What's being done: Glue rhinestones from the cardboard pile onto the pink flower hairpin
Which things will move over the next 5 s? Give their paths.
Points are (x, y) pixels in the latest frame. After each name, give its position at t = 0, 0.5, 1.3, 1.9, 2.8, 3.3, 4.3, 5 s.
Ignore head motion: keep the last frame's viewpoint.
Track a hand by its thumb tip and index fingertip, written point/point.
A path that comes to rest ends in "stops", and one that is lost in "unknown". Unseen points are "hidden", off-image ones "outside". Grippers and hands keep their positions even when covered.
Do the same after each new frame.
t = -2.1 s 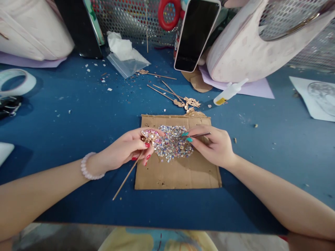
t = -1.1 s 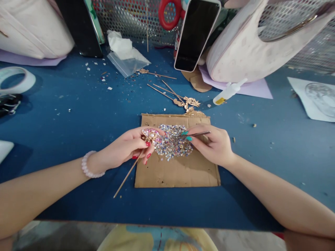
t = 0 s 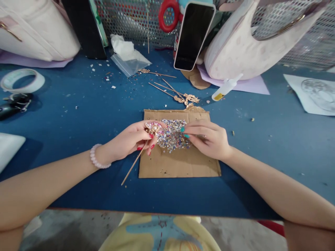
pink flower hairpin: (151, 132) (151, 131) (147, 126) (148, 126) stops
metal tweezers: (192, 135) (190, 130) (193, 118) (190, 122) (191, 122) (194, 116) (196, 117) (201, 115)
left hand: (151, 141)/(167, 128) (152, 138)/(166, 126) (149, 133)/(162, 122) (150, 134)/(163, 123) stops
right hand: (189, 132)/(181, 135) (188, 129)/(182, 131) (190, 119)/(187, 119) (187, 123)/(184, 123) (189, 123)/(185, 122) (193, 117)/(191, 117) (193, 118)/(191, 119) (198, 117)/(195, 118)

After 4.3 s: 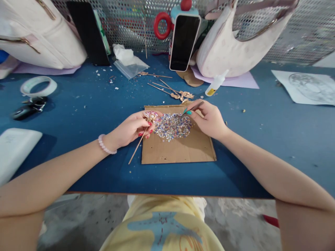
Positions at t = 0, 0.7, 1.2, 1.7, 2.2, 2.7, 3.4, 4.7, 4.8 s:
metal tweezers: (191, 109) (195, 108) (195, 108) (195, 108) (193, 109) (196, 106) (197, 105) (193, 112) (194, 112)
right hand: (188, 110)/(187, 111) (193, 109)/(190, 111) (192, 109)/(190, 112) (194, 108)/(191, 110) (192, 109)/(191, 113) (194, 107)/(191, 108) (196, 107)/(192, 107) (192, 115)/(188, 116) (193, 114)/(190, 116)

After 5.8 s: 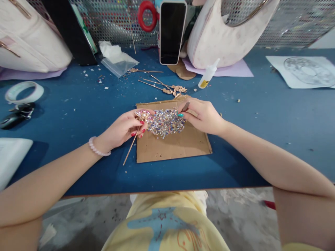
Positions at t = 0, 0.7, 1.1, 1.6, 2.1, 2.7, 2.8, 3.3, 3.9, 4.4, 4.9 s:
pink flower hairpin: (142, 119) (142, 119) (143, 119) (143, 119) (143, 119) (147, 128) (147, 128) (147, 128) (148, 128) (152, 131) (153, 132)
metal tweezers: (184, 109) (183, 111) (183, 111) (183, 111) (181, 120) (177, 130) (176, 131) (175, 133) (182, 124) (179, 136) (178, 136)
left hand: (143, 126)/(155, 115) (143, 126)/(155, 114) (143, 126)/(155, 115) (143, 126)/(155, 115) (143, 127)/(156, 115) (148, 135)/(162, 125) (148, 136)/(163, 126) (149, 136)/(163, 126) (151, 135)/(163, 125) (158, 141)/(165, 127) (157, 143)/(165, 127)
right hand: (182, 111)/(179, 115) (180, 113)/(180, 118) (181, 113)/(182, 118) (181, 114)/(181, 118) (177, 123)/(176, 127) (173, 133)/(175, 139) (173, 134)/(174, 139) (172, 136)/(173, 141) (173, 132)/(177, 128) (166, 147)/(171, 140) (166, 147)/(171, 141)

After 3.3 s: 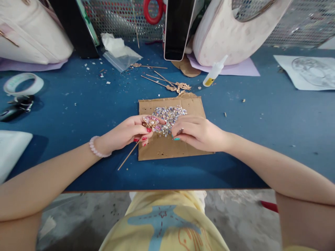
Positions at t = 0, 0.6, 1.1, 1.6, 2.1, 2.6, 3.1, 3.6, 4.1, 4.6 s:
pink flower hairpin: (150, 125) (151, 125) (154, 128) stops
metal tweezers: (179, 132) (187, 123) (183, 134) (182, 135) (182, 134) (181, 136) stops
left hand: (151, 133)/(166, 124) (154, 132)/(165, 123) (160, 138)/(168, 125) (160, 141)/(168, 125) (159, 141)/(168, 126) (160, 142)/(169, 127) (158, 142)/(169, 128) stops
right hand: (175, 134)/(176, 140) (178, 130)/(181, 126) (170, 145)/(175, 138) (169, 145)/(174, 139) (169, 144)/(175, 138) (168, 145)/(174, 140) stops

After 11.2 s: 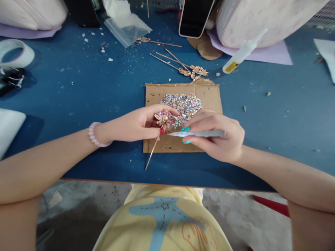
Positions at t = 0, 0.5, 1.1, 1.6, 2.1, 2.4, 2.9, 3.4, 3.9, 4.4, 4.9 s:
pink flower hairpin: (164, 119) (165, 120) (164, 119) (165, 122) (164, 123) (165, 123) (164, 120) (163, 119) (164, 118) (162, 112) (161, 114)
metal tweezers: (197, 134) (197, 134) (202, 131) (199, 128) (199, 127) (199, 126) (201, 124) (201, 123) (201, 123) (209, 118) (204, 119)
left hand: (162, 135)/(179, 118) (162, 136)/(179, 118) (167, 133)/(179, 116) (165, 135)/(179, 120) (164, 136)/(179, 119) (162, 136)/(179, 119) (163, 136)/(179, 115) (164, 135)/(179, 115) (167, 131)/(179, 114) (164, 126)/(179, 111) (165, 122)/(178, 121)
right hand: (180, 142)/(187, 139) (181, 141)/(189, 138) (190, 137)/(193, 136) (185, 136)/(192, 130) (185, 135)/(192, 129) (185, 133)/(192, 128) (189, 132)/(195, 127) (188, 130)/(194, 126) (190, 130)/(194, 127) (191, 123)/(192, 124) (191, 121)/(190, 124)

